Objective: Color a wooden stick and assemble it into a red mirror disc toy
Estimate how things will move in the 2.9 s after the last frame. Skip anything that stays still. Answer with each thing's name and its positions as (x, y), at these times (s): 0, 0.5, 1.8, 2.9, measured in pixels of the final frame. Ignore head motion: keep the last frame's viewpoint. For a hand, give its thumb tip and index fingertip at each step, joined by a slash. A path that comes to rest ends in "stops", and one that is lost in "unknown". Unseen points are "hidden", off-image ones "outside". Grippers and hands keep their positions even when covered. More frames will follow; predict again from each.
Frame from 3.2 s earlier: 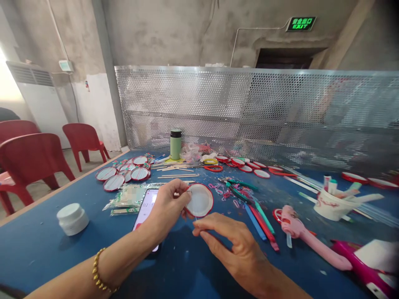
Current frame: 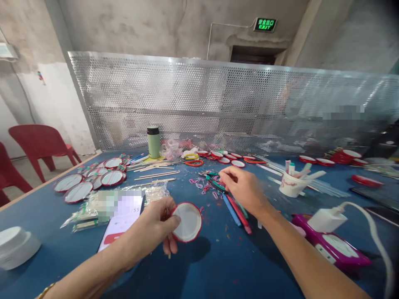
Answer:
red-rimmed mirror disc: (186, 222) (191, 238) (191, 232) (182, 233)
small rubber band: hidden hidden (200, 187) (187, 204)
left hand: (186, 217)/(176, 218) (192, 229)/(190, 231) (186, 223)/(188, 226) (179, 215)/(186, 208)
right hand: (219, 173)/(217, 179) (209, 184)/(209, 191) (203, 187)/(202, 190) (189, 205)/(188, 206)

